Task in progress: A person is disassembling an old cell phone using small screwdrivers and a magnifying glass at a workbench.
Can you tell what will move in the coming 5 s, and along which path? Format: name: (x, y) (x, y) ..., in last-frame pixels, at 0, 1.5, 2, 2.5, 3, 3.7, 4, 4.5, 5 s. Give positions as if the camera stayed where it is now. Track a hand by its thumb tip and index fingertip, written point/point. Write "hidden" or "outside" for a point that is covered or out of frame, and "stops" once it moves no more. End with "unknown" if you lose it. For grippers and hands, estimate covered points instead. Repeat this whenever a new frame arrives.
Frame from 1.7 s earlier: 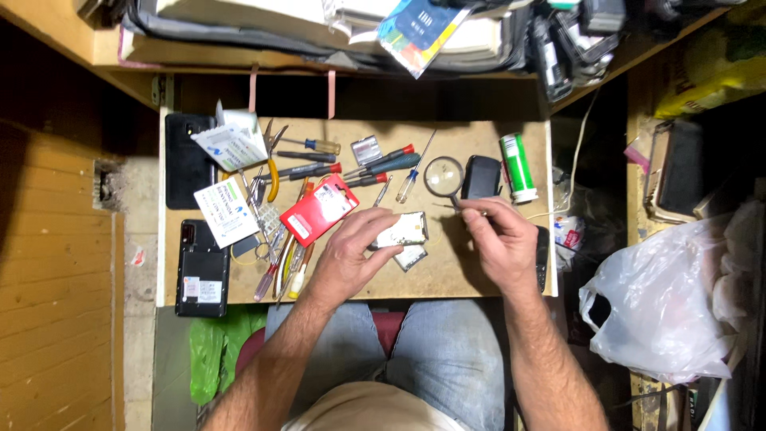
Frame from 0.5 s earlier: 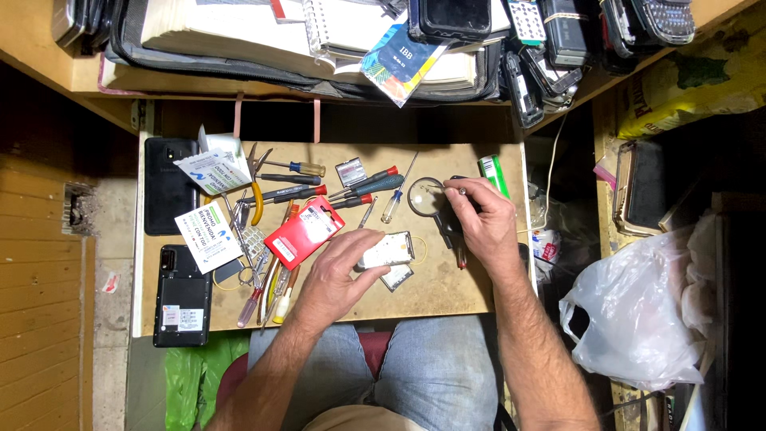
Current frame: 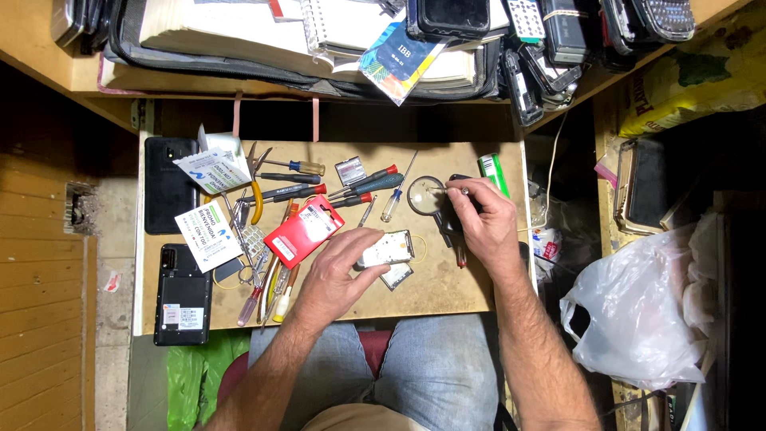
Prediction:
opened phone body with green circuit board: (385, 249) (368, 274) (365, 273) (366, 272) (365, 272) (368, 271) (367, 264) (388, 226) (397, 233)
clear and blue handled screwdriver: (396, 195) (396, 195) (387, 211) (477, 190) (472, 191) (467, 208) (455, 230) (485, 236) (481, 235)
thin silver metal screwdriver: (450, 190) hidden hidden (432, 235) stops
left hand: (385, 269)/(383, 236) (368, 294)/(363, 259) (367, 292)/(360, 255) (368, 294)/(359, 255) (368, 293)/(359, 253) (371, 290)/(366, 254) (371, 285)/(364, 251) (387, 244)/(385, 205) (393, 253)/(398, 209)
right hand: (452, 188)/(449, 184) (415, 226)/(407, 212) (400, 221)/(385, 207) (487, 194)/(502, 183) (481, 194)/(493, 184) (488, 207)/(495, 202) (475, 230)/(482, 219) (506, 238)/(513, 227) (503, 236)/(510, 225)

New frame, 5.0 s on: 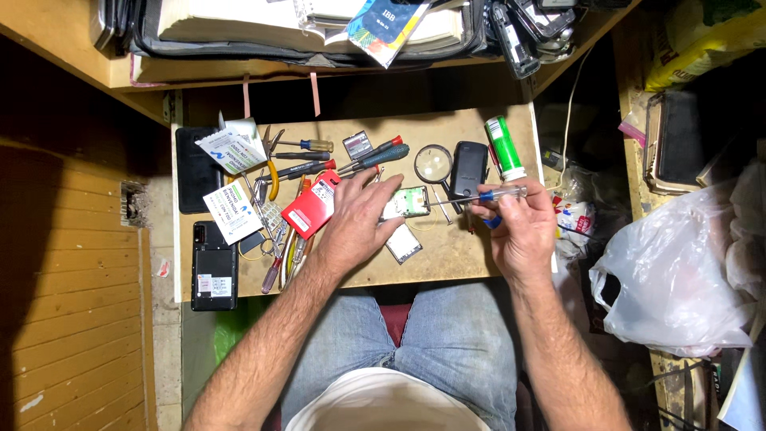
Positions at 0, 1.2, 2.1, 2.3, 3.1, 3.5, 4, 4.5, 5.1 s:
clear and blue handled screwdriver: (483, 196) (399, 235) (394, 226) (394, 224) (387, 226) (386, 226) (452, 211) (441, 203) (438, 205)
left hand: (400, 221)/(402, 178) (402, 240)/(400, 228) (385, 242)/(393, 224) (386, 242)/(395, 226) (379, 239)/(388, 222) (379, 237)/(386, 222) (389, 234)/(390, 215) (393, 235)/(396, 220) (391, 234)/(396, 220)
right hand: (506, 195)/(513, 184) (406, 270)/(396, 259) (422, 223)/(410, 204) (420, 223)/(409, 206) (421, 221)/(417, 214) (406, 237)/(393, 223) (431, 201)/(429, 186) (426, 195)/(425, 185) (423, 197)/(421, 192)

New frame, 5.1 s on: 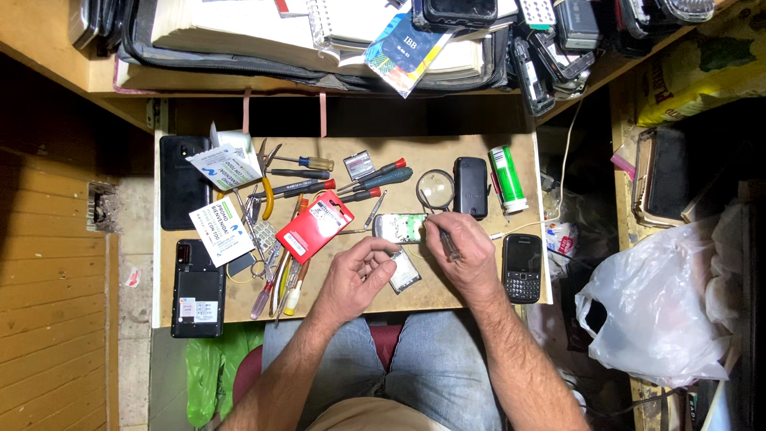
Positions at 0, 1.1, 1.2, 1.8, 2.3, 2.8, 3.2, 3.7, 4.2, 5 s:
clear and blue handled screwdriver: (443, 235) (449, 264) (451, 264) (459, 259) (466, 252) (465, 252) (456, 227) (450, 222) (453, 223) (450, 271)
left hand: (394, 263)/(399, 247) (388, 246)/(398, 229) (389, 247)/(400, 230) (406, 235)/(409, 223) (405, 231)/(410, 226) (391, 227)/(400, 225) (391, 226)/(399, 220) (392, 228)/(398, 222) (393, 228)/(399, 223) (400, 236)/(411, 226)
right hand: (427, 224)/(426, 220) (432, 252)/(431, 252) (434, 251)/(433, 253) (442, 249)/(439, 253) (451, 243)/(447, 245) (452, 241)/(450, 239) (442, 218)/(443, 208) (436, 214)/(435, 205) (438, 217)/(436, 207) (435, 263)/(431, 259)

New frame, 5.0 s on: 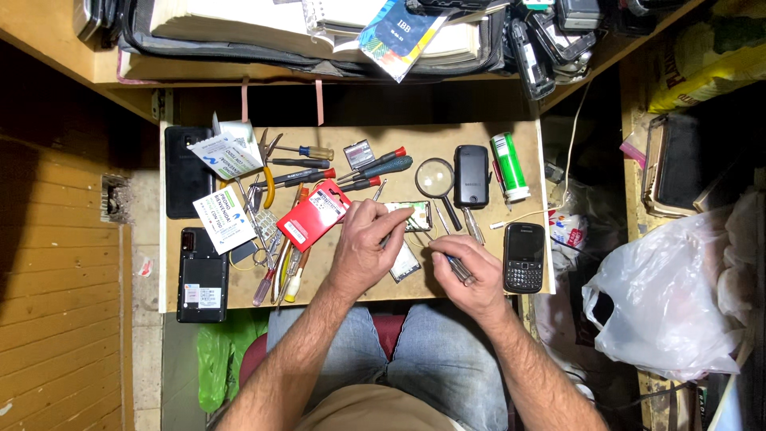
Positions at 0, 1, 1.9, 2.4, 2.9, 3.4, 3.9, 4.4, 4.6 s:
clear and blue handled screwdriver: (449, 259) (450, 258) (471, 229) (447, 209) (444, 209) (458, 235) (449, 252) (460, 255) (463, 253)
right hand: (434, 251)/(430, 247) (436, 251)/(430, 247) (458, 223)/(456, 215) (430, 204)/(428, 195) (428, 204)/(425, 194) (439, 231)/(436, 222) (432, 248)/(429, 239) (446, 249)/(445, 241) (448, 248)/(446, 240)

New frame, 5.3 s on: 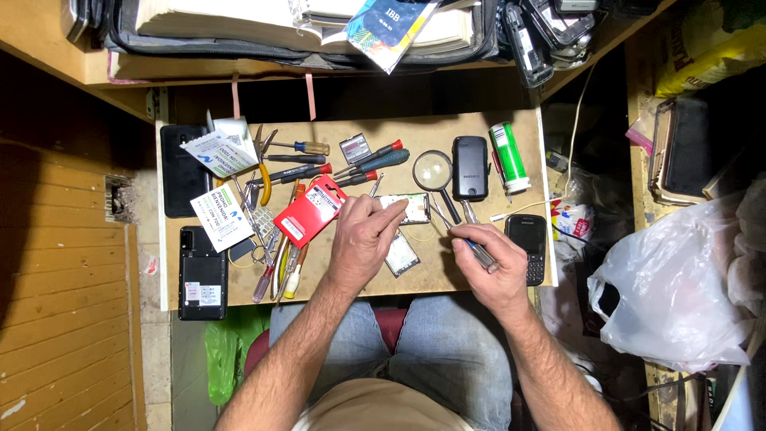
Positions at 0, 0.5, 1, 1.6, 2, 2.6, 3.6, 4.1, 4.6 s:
opened phone body with green circuit board: (405, 208) (405, 208) (405, 208) (398, 215) (398, 234) (401, 238) (364, 222) stops
clear and blue handled screwdriver: (472, 245) (497, 246) hidden hidden hidden hidden hidden hidden hidden
left hand: (401, 215)/(407, 205) (391, 210)/(396, 199) (396, 233)/(390, 190) (390, 236)/(384, 206) (388, 255)/(388, 222) (360, 214)/(389, 217) (341, 210)/(369, 222) (339, 213)/(372, 213) (339, 212)/(368, 209)
right hand: (455, 238)/(453, 232) (478, 239)/(478, 233) (437, 266)/(438, 246) (433, 260)/(443, 226) (412, 259)/(416, 207) (419, 264)/(420, 219) (409, 280)/(418, 252) (387, 274)/(409, 244) (411, 257)/(415, 245)

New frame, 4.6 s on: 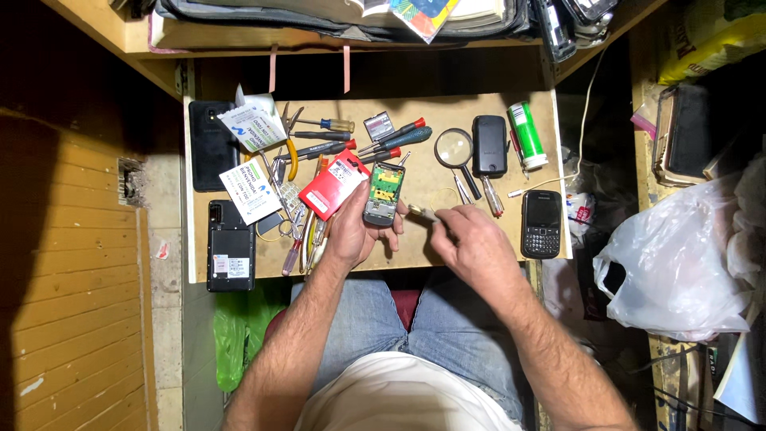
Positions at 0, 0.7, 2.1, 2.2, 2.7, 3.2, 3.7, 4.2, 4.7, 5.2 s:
phone display panel, black with silver back: (425, 214) (443, 192) (413, 189) (413, 184) (401, 186) (392, 189) (392, 190) (436, 176) (445, 205) (409, 187)
right hand: (436, 228)/(439, 217) (456, 208)/(460, 179) (423, 198)/(426, 182) (422, 194)/(425, 180) (412, 193)/(426, 160) (399, 202)/(413, 169) (398, 201)/(413, 171) (456, 176)/(462, 171) (452, 204)/(456, 184) (414, 188)/(419, 162)

